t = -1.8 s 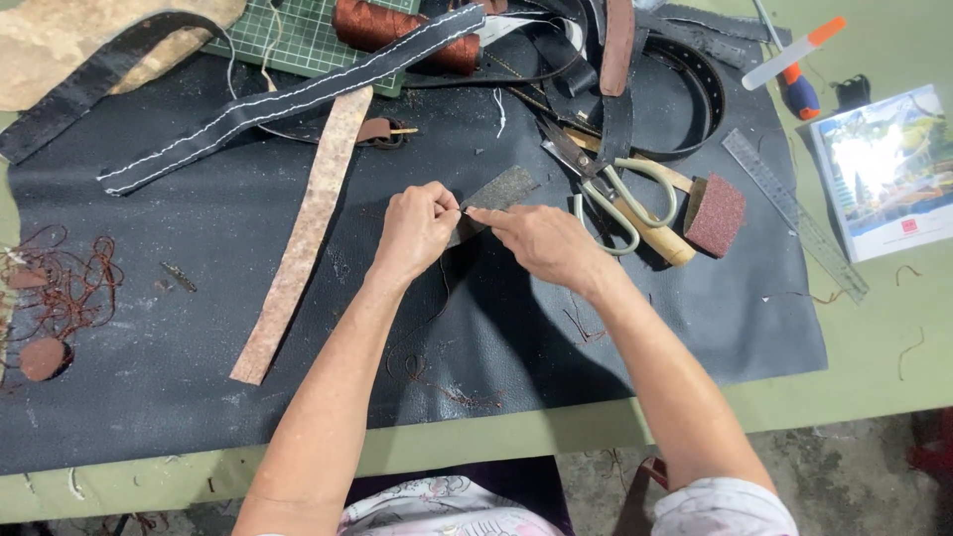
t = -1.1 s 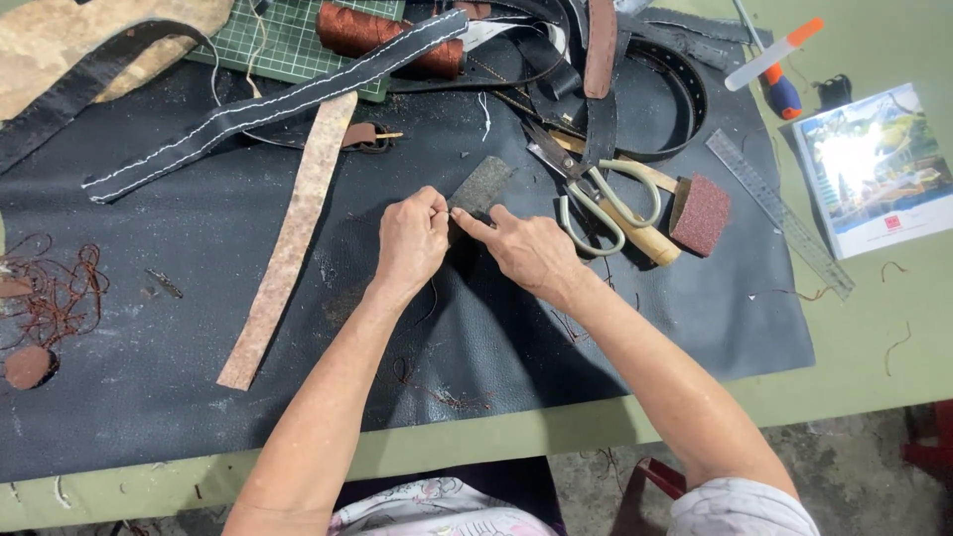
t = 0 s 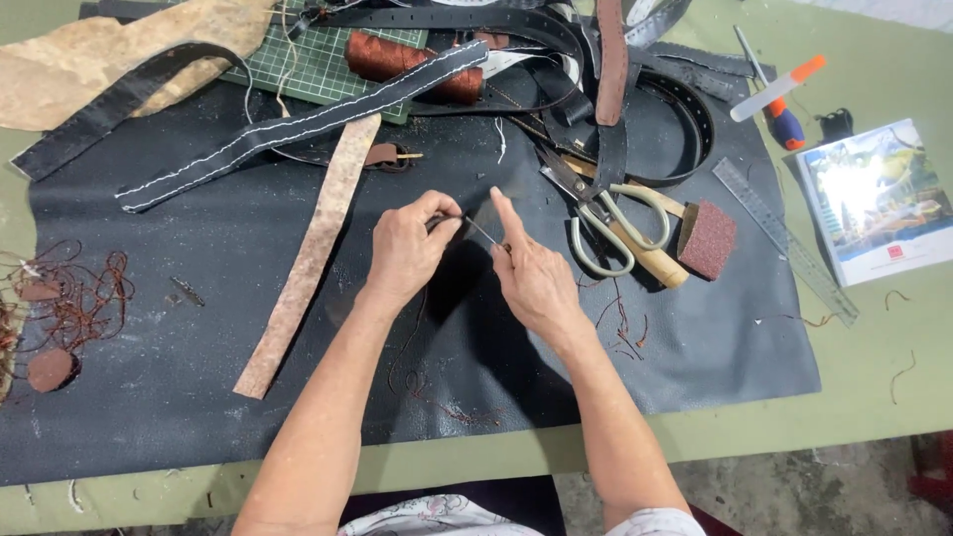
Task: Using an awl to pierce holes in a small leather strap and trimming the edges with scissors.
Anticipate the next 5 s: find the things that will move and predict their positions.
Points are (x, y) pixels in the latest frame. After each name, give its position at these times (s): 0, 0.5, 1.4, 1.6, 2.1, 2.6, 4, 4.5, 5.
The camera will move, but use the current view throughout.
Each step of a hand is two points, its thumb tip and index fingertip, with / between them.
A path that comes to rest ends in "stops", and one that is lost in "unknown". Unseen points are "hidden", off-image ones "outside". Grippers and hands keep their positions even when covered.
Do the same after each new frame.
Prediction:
wooden-handled awl: (499, 249) (497, 256) (493, 251) (500, 254) (499, 257) (504, 284) (507, 261) (507, 271) (508, 281)
left hand: (456, 221)/(457, 214) (456, 244)/(458, 228) (467, 217)/(463, 218) (472, 220)/(472, 222) (471, 220)/(476, 225) (469, 224)/(474, 231) (468, 219)/(471, 216) (471, 221)/(477, 221) (471, 222)/(477, 222)
right hand: (500, 251)/(496, 191) (501, 253)/(475, 225) (494, 250)/(481, 215) (495, 250)/(484, 211) (496, 255)/(491, 222) (500, 250)/(478, 246) (499, 257)/(480, 221) stops

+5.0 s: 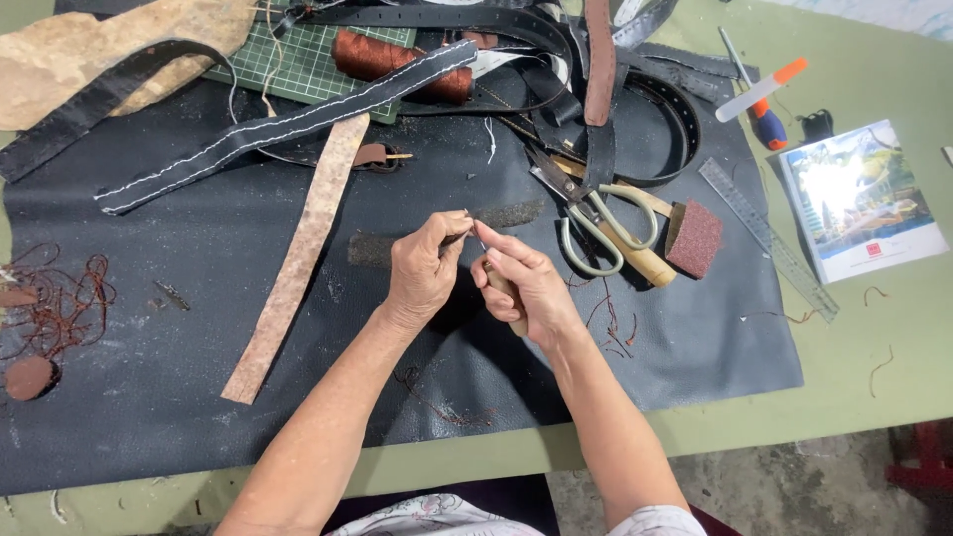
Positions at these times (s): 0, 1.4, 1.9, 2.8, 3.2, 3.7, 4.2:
wooden-handled awl: (500, 283) (500, 273) (503, 285) (504, 263) (502, 277) hidden hidden

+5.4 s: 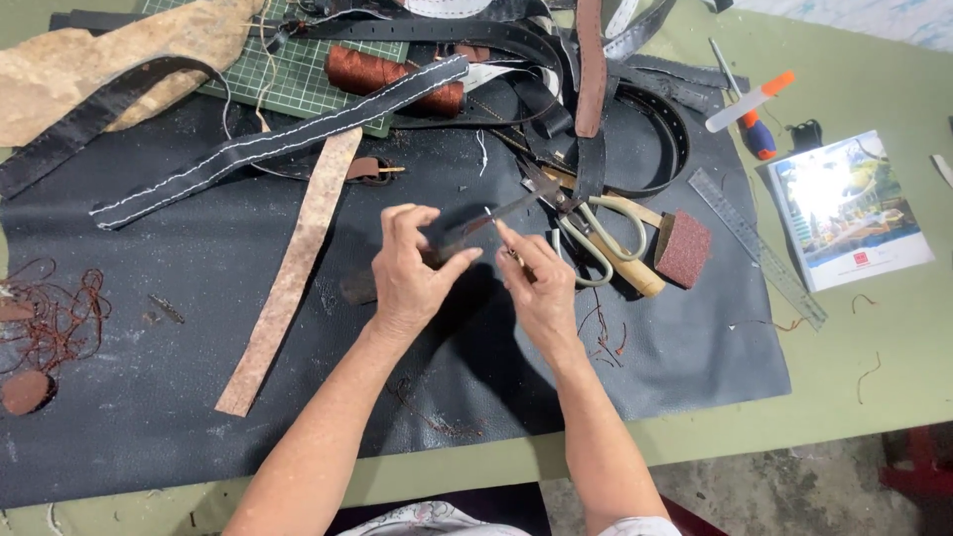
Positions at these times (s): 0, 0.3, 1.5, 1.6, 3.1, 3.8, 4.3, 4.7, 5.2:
small dark leather strap with brown face: (445, 246) (441, 245) (469, 236) (471, 232) (466, 242) stops
wooden-handled awl: (518, 262) (502, 298) stops
length of dark brown thread: hidden hidden (501, 213) (503, 209) (478, 192) (482, 222) (477, 224) (478, 228) (485, 216)
left hand: (474, 247)/(436, 220) (446, 239)/(438, 240) (460, 243)/(465, 250) (454, 241)/(467, 240) (471, 245)/(476, 236) (469, 245)/(462, 248) stops
right hand: (503, 258)/(498, 227) (485, 271)/(485, 253) (510, 202)/(504, 204) (522, 197)/(518, 200) (487, 95)/(493, 124) (483, 209)/(484, 205) (473, 220)/(474, 215) (477, 230)/(478, 224) (492, 227)/(494, 223)

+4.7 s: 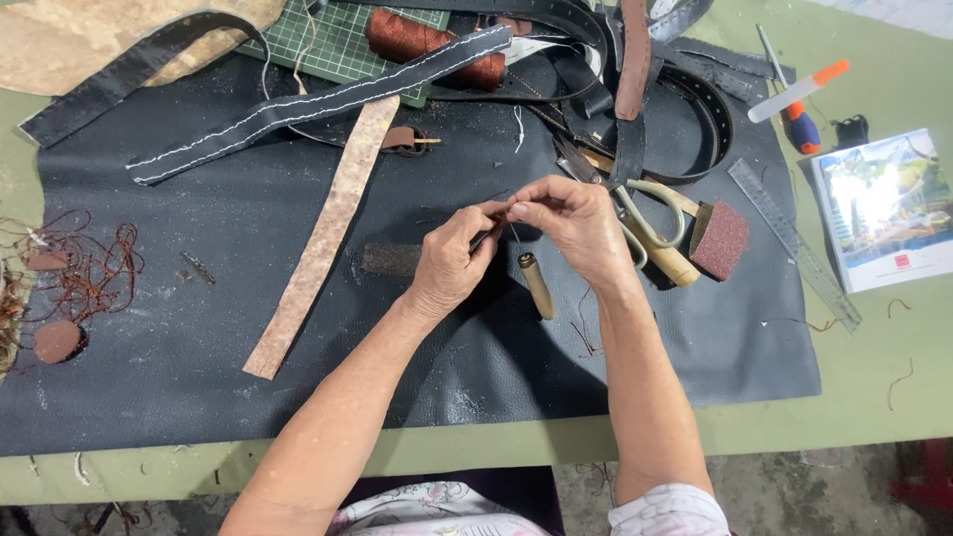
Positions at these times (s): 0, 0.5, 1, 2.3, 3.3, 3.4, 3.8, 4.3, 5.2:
small dark leather strap with brown face: (485, 225) (487, 226) (493, 228) (509, 239) (502, 231) (501, 228) (489, 225) stops
wooden-handled awl: (532, 275) (544, 273) (550, 269) (546, 269) (546, 283) (547, 285) (551, 274) (556, 258) (553, 271)
length of dark brown thread: (508, 207) (515, 195) (506, 205) (455, 211) (452, 210) hidden hidden hidden hidden
left hand: (499, 226)/(494, 232) (501, 226)/(495, 231) (501, 224)/(496, 235) (518, 238)/(513, 246) (507, 226)/(502, 235) (505, 224)/(499, 235) (492, 216)/(489, 232) stops
right hand: (507, 209)/(508, 203) (521, 207)/(524, 204) (510, 207)/(505, 202) (524, 251)/(531, 238) (514, 248)/(513, 228) (511, 248)/(510, 227) (516, 237)/(503, 221) (510, 241)/(505, 219) (523, 237)/(508, 215)

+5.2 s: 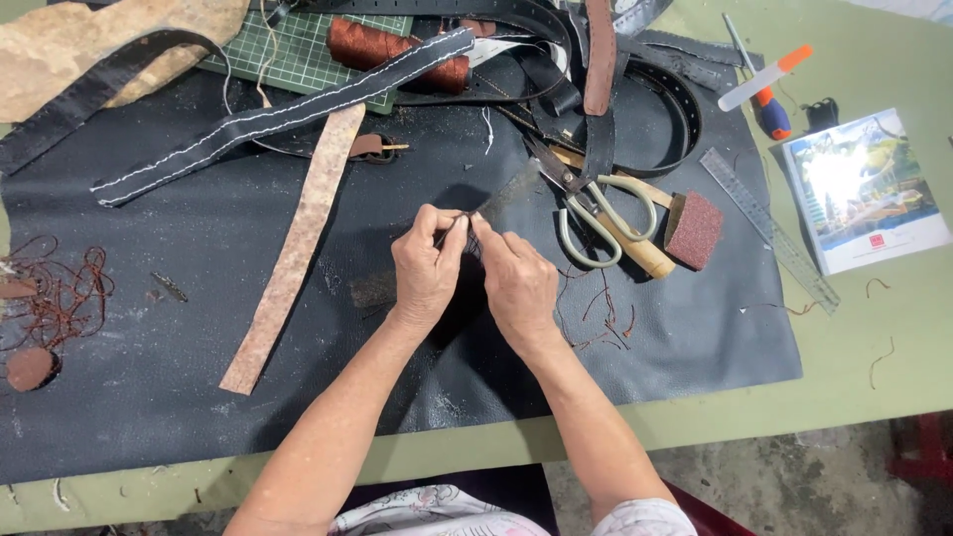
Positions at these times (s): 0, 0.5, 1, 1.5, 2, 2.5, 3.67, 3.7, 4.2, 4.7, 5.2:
small dark leather strap with brown face: (453, 225) (444, 217) (454, 233) (463, 235) (465, 237) (458, 232) (445, 230) (445, 230) (432, 222) (425, 220) (458, 238)
wooden-handled awl: (493, 278) (494, 285) (540, 247) (552, 269) stops
length of dark brown thread: hidden hidden hidden (480, 219) (479, 221) (522, 209) (504, 227) (505, 227) (524, 214) (538, 211) (481, 226)
left hand: (462, 217)/(457, 235) (449, 207)/(441, 223) (467, 225)/(466, 209) (470, 224)/(474, 209) (469, 226)/(474, 206) (473, 230)/(473, 218) (461, 222)/(461, 240) (460, 221)/(460, 240) (445, 210)/(447, 226) (438, 208)/(434, 220) (471, 224)/(466, 237)
right hand: (493, 239)/(476, 218) (474, 242)/(469, 218) (523, 220)/(513, 211) (481, 222)/(482, 220) (481, 225)/(482, 219) (575, 196)/(569, 199) (546, 217)/(544, 221) (548, 217)/(546, 221) (599, 216)/(603, 220) (639, 208)/(643, 213) (484, 234)/(486, 220)

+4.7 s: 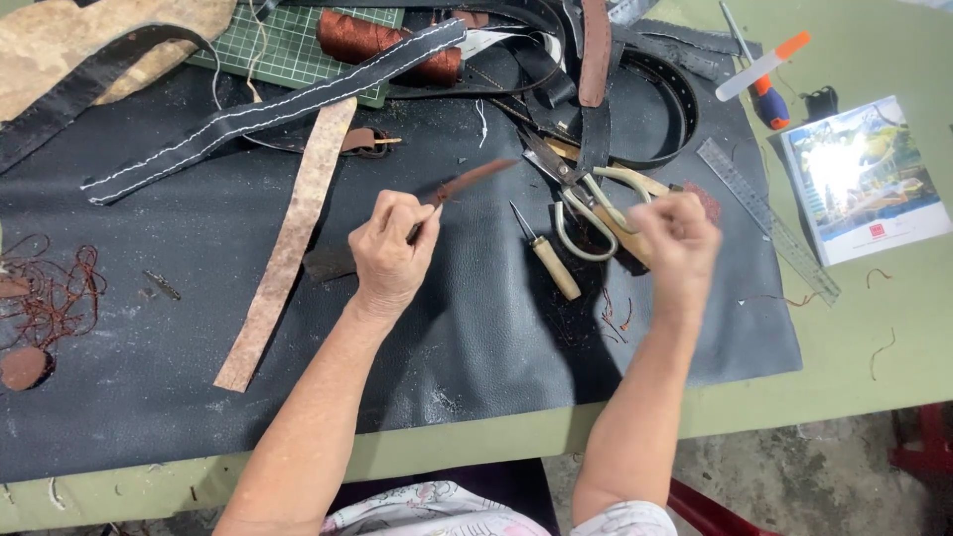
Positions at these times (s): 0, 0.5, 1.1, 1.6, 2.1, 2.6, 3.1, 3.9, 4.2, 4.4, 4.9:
small dark leather strap with brown face: (421, 217) (455, 235) (444, 229) (444, 228) (459, 231) (456, 232) (450, 226) (453, 226) (451, 226) (449, 225) (463, 231)
length of dark brown thread: (536, 207) (479, 223) (467, 224) (463, 244) (485, 224) (507, 230) (478, 223) (480, 222) (476, 222) (474, 227) (489, 225)
left hand: (434, 205)/(431, 217) (468, 221)/(463, 234) (458, 215)/(454, 224) (452, 212)/(446, 224) (468, 220)/(474, 235) (479, 224)/(475, 240) (470, 219)/(468, 232) (466, 220)/(463, 227) (466, 217)/(462, 228) (463, 218)/(460, 230) (475, 222)/(479, 237)
right hand: (638, 202)/(642, 207) (482, 230)/(483, 216) (475, 243)/(469, 241) (471, 252)/(467, 252) (497, 221)/(492, 210) (532, 201)/(529, 212) (483, 237)/(482, 219) (489, 238)/(480, 221) (486, 233)/(481, 224) (487, 236)/(479, 231) (495, 222)/(486, 217)

